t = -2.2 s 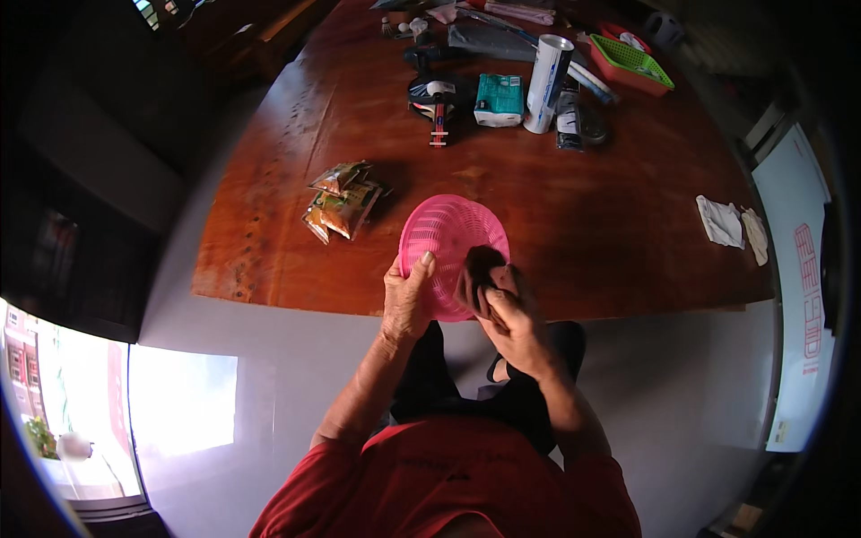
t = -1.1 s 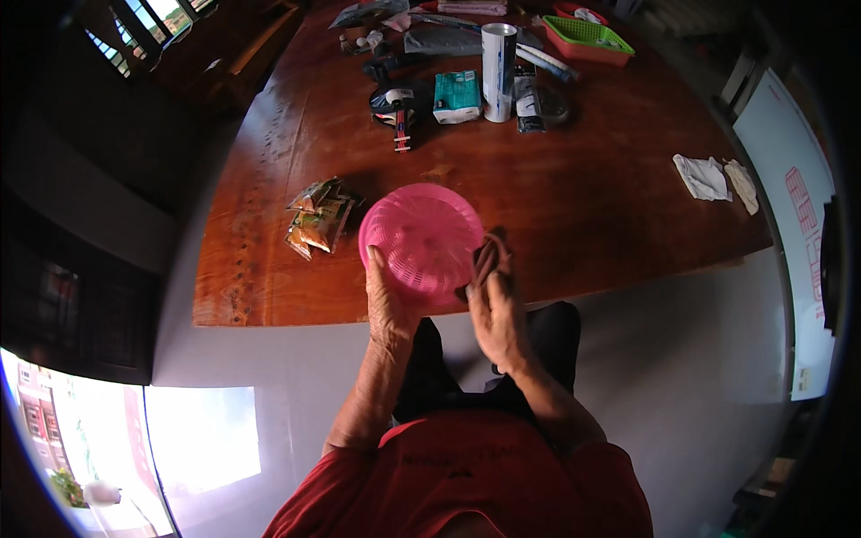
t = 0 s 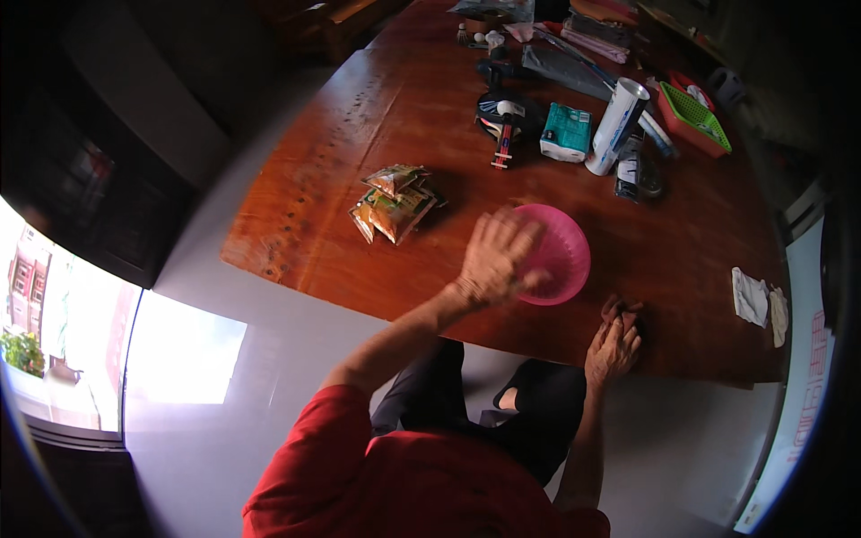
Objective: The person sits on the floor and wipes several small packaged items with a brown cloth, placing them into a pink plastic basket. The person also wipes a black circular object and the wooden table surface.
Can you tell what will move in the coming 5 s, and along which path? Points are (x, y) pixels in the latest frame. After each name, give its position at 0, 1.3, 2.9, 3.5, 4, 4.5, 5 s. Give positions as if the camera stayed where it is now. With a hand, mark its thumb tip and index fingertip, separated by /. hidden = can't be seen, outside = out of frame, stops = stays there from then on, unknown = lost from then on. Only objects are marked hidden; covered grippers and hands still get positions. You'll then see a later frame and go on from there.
brown cloth: (620, 313) (597, 320) (522, 307) (493, 321) (522, 303) (526, 345) (487, 341)
green and orange seasoning packet: (396, 179) (439, 273) (499, 347) (482, 301) (484, 309) (483, 318) (490, 308)
left hand: (542, 277)/(535, 222) (441, 298)/(443, 270) (501, 374)/(511, 336) (457, 307)/(496, 297) (476, 318)/(492, 293) (463, 313)/(490, 299) (458, 306)/(495, 299)
right hand: (606, 327)/(619, 315) (582, 330)/(588, 317) (535, 309)/(538, 298) (475, 363)/(475, 336) (510, 331)/(523, 308) (525, 346)/(535, 335) (474, 379)/(474, 358)

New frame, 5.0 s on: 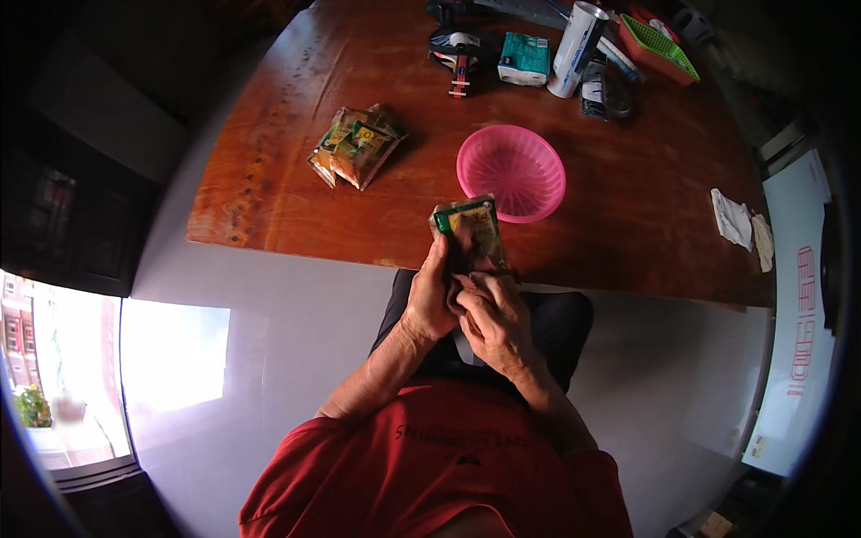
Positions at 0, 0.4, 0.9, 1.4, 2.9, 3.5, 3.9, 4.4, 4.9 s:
pink plastic basket: (511, 174) (511, 174) (515, 159) (564, 153) stops
brown cloth: (471, 266) (555, 284) (541, 244) (559, 252) (418, 217) (470, 216) (481, 205) (469, 215) (491, 188)
green and orange seasoning packet: (470, 234) (435, 238) (452, 235) (457, 218) (428, 234) (437, 224) stops
left hand: (435, 235)/(473, 225) (405, 233)/(438, 222) (448, 227)/(455, 226) (457, 232)/(441, 206) (447, 262)/(441, 246) (447, 260)/(440, 249) (442, 261)/(437, 250) (439, 274)/(433, 265) (439, 273)/(438, 262)
right hand: (462, 310)/(459, 286) (564, 264)/(562, 250) (550, 188)/(553, 197) (595, 217)/(591, 205) (436, 231)/(423, 221) (474, 229)/(468, 214) (477, 231)/(474, 213) (466, 241)/(458, 226) (465, 197)/(457, 184)

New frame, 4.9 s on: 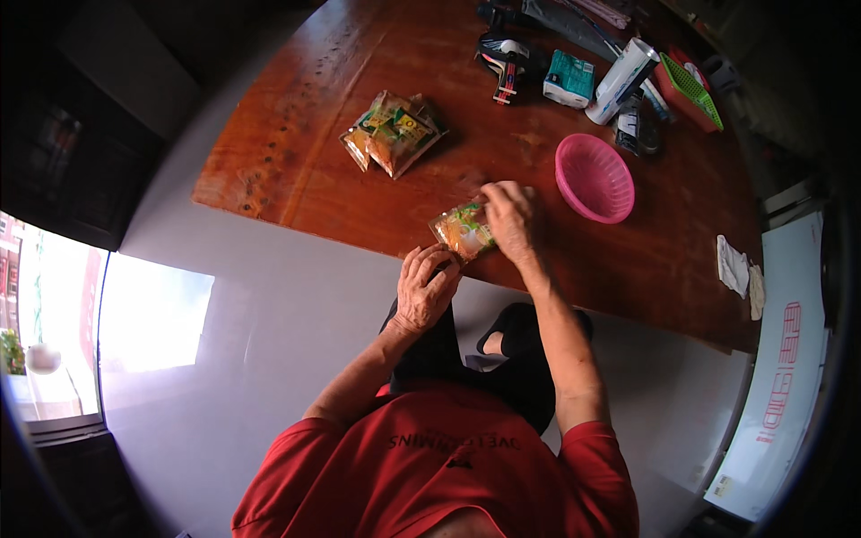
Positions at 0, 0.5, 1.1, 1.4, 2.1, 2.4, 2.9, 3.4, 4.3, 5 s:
brown cloth: (518, 199) (493, 222) (472, 190) (517, 198) (574, 243) (437, 221) (520, 214) (452, 224) (498, 224) (443, 244)
green and orange seasoning packet: (465, 229) (461, 227) (456, 232) (471, 231) (485, 230) (490, 235) (480, 244) (482, 231) (470, 244) (482, 237)
left hand: (454, 275)/(457, 265) (453, 278)/(454, 265) (456, 284)/(456, 264) (458, 282)/(463, 256) (453, 229)/(455, 225) (439, 233)/(448, 232) (445, 234)/(452, 234) (442, 232)/(452, 235) (443, 233)/(450, 235) (426, 215)/(446, 230)
right hand: (490, 203)/(485, 189) (497, 246)/(488, 230) (470, 211)/(467, 199) (515, 221)/(519, 207) (581, 235)/(578, 233) (450, 244)/(443, 225) (534, 232)/(532, 217) (471, 253)/(465, 228) (510, 257)/(503, 237) (458, 271)/(447, 253)

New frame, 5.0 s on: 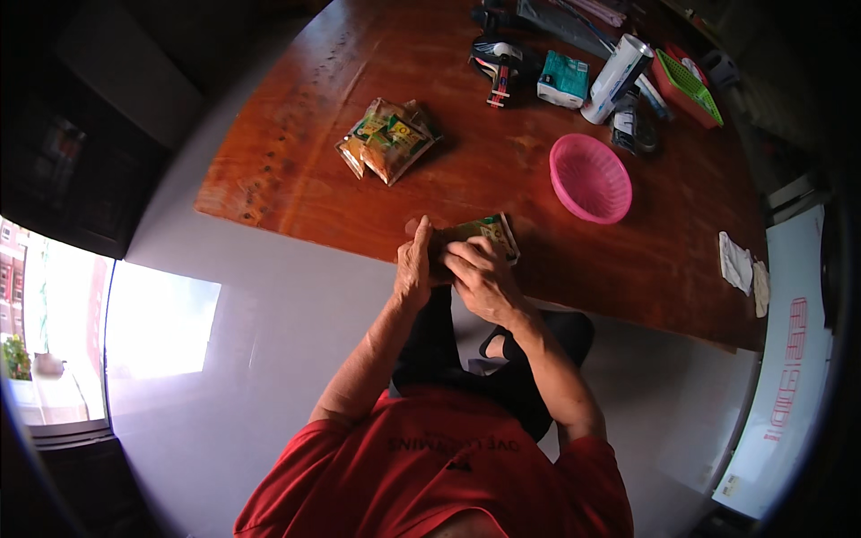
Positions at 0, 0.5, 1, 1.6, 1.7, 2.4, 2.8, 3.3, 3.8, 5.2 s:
brown cloth: (441, 249) (506, 227) (497, 219) (571, 247) (574, 250) (574, 252) (578, 248) (577, 248) (580, 255) (505, 183)
green and orange seasoning packet: (482, 241) (471, 250) (468, 249) (549, 201) (570, 183) (586, 183) stops
green and orange seasoning packet: (396, 148) (396, 148) (396, 148) (396, 148) (396, 148) (396, 148) (393, 146) (446, 176) (485, 232) (477, 232)
left hand: (424, 220)/(445, 235) (443, 233)/(452, 241) (440, 234)/(446, 238) (519, 173)/(523, 176) (544, 157)/(547, 158) (568, 172)/(569, 132) (395, 155)/(357, 133) (435, 183)/(422, 175) (461, 218)/(458, 214) (446, 230)/(439, 223)
right hand: (456, 276)/(445, 258) (504, 242)/(500, 224) (510, 246)/(508, 223) (576, 269)/(586, 251) (577, 270)/(587, 252) (577, 271)/(587, 254) (581, 266)/(590, 250) (581, 266)/(590, 250) (574, 257)/(579, 243) (501, 205)/(495, 189)

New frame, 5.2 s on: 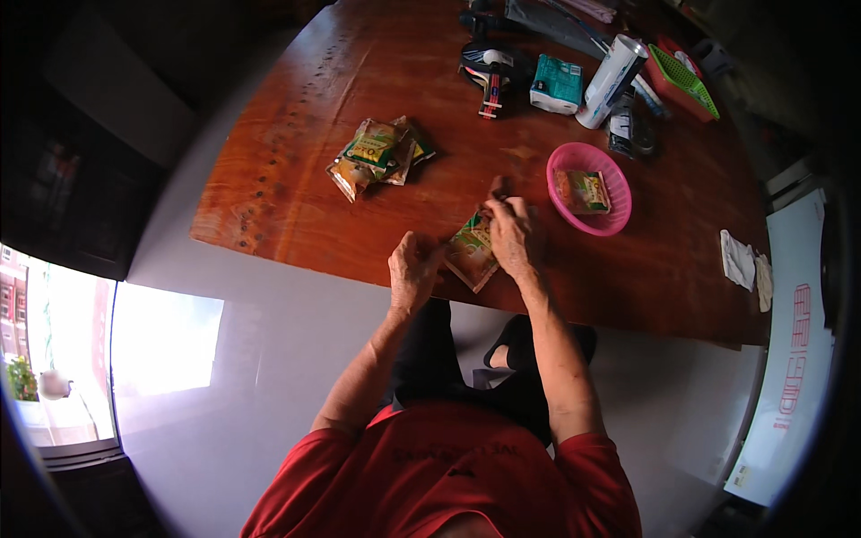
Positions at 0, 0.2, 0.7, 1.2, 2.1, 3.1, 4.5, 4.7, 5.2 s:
brown cloth: (499, 198) (530, 219) (469, 223) (483, 266) (514, 202) (538, 253) (525, 258) (444, 249) (511, 239)
green and orange seasoning packet: (474, 250) (479, 248) (462, 257) (479, 242) (477, 247) (480, 197) (487, 259) (506, 250) (496, 267)
left hand: (442, 249)/(434, 243) (443, 248)/(435, 242) (441, 247)/(436, 242) (442, 247)/(434, 243) (444, 246)/(435, 243) (465, 207)/(465, 196) (470, 307)/(482, 293) (469, 304)/(475, 295) (472, 293)/(477, 286)
right hand: (496, 220)/(490, 205) (523, 225)/(522, 211) (477, 234)/(474, 217) (485, 284)/(481, 261) (509, 216)/(510, 200) (533, 258)/(543, 242) (518, 270)/(515, 254) (460, 265)/(452, 253) (525, 264)/(527, 244)

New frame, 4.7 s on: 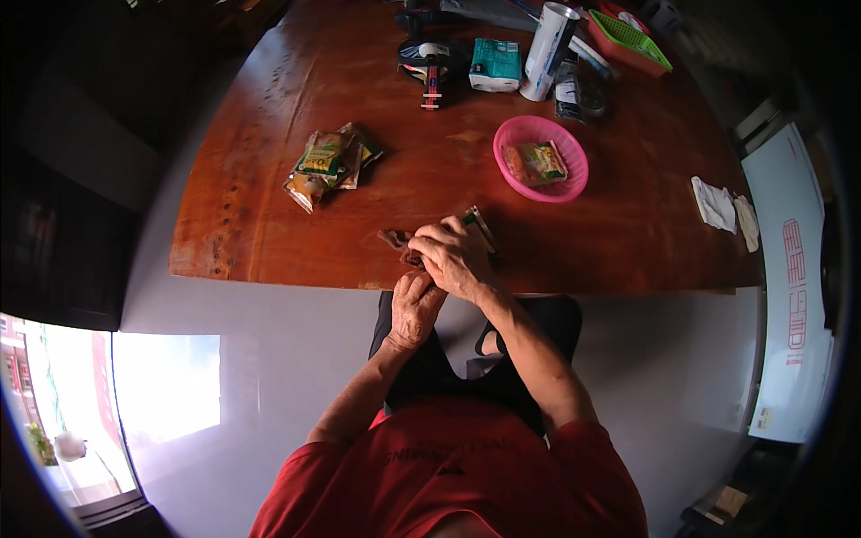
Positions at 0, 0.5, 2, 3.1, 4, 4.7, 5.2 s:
brown cloth: (406, 243) (472, 222) (416, 220) (464, 182) (470, 225) (475, 246) (427, 225)
green and orange seasoning packet: (467, 234) (460, 251) (444, 258) (460, 243) (450, 242) (451, 242) (461, 230)
left hand: (442, 294)/(445, 283) (443, 282)/(445, 274) (465, 296)/(474, 279) (467, 300)/(479, 273) (463, 287)/(466, 269) (438, 211)/(434, 220) (420, 219)/(422, 231)
right hand: (425, 256)/(415, 245) (490, 245)/(488, 224) (428, 231)/(421, 229) (465, 184)/(469, 172) (478, 258)/(474, 238) (476, 263)/(470, 243) (433, 257)/(423, 242)

